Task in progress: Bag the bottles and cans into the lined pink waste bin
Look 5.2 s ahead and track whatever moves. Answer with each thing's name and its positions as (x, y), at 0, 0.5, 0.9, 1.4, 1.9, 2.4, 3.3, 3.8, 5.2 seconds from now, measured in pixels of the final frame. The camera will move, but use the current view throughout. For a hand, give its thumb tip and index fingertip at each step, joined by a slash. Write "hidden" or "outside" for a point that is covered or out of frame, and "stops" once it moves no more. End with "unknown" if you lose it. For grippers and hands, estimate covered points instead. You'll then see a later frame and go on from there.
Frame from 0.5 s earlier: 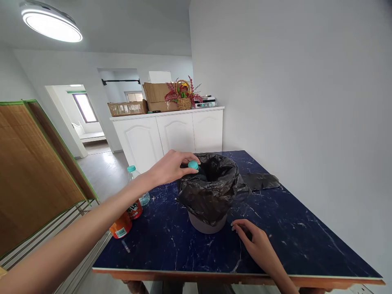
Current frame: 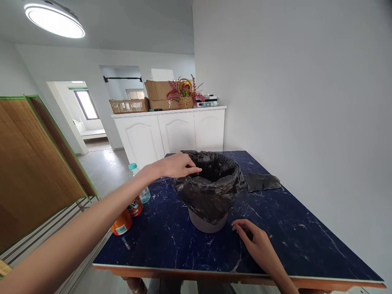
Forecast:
clear plastic bottle with teal cap: (141, 188) (141, 188) (141, 188) (145, 137) (211, 167) (211, 170) (200, 173) (201, 174) (206, 178)
orange soda can with dark logo: (135, 207) (135, 207) (135, 207) (135, 207) (135, 207) (135, 207) (135, 207) (135, 207) (175, 146)
left hand: (202, 171)/(199, 173) (181, 156)/(192, 164) (147, 160)/(142, 155) (142, 128)/(138, 118) (215, 160)/(214, 156) (219, 170)/(220, 161) (196, 170)/(199, 165) (210, 175)/(210, 166) (177, 148)/(168, 135)

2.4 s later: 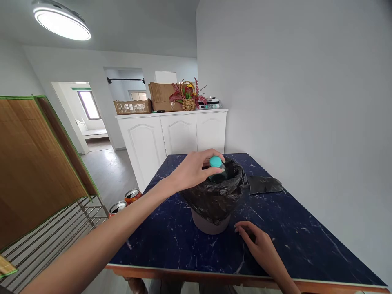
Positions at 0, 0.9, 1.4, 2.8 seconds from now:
clear plastic bottle with teal cap: (217, 171) (206, 174) (207, 175) (212, 178)
orange soda can with dark logo: (134, 198) (134, 198) (134, 198) (183, 147)
left hand: (225, 171)/(226, 163) (202, 171)/(204, 166) (216, 176)/(215, 168) (184, 149)/(175, 136)

